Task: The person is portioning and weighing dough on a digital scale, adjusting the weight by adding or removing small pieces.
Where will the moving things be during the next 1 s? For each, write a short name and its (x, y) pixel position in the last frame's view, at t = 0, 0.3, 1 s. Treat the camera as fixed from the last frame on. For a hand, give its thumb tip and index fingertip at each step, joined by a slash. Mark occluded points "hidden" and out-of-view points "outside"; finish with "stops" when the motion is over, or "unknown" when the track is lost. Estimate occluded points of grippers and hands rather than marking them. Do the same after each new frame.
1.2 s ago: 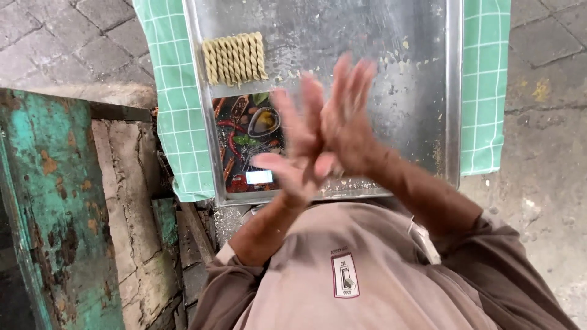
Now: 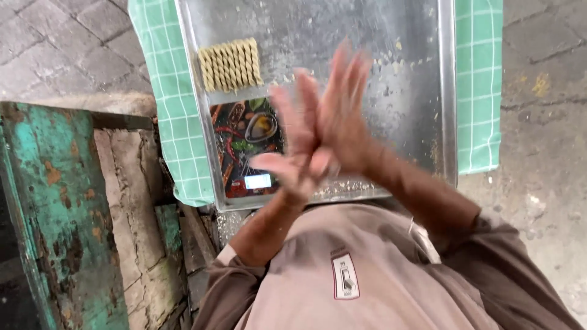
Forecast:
left hand: (260, 155)/(276, 84) (262, 150)/(274, 84) (246, 130)/(276, 71)
right hand: (314, 172)/(316, 76) (321, 157)/(339, 57) (279, 150)/(291, 104)

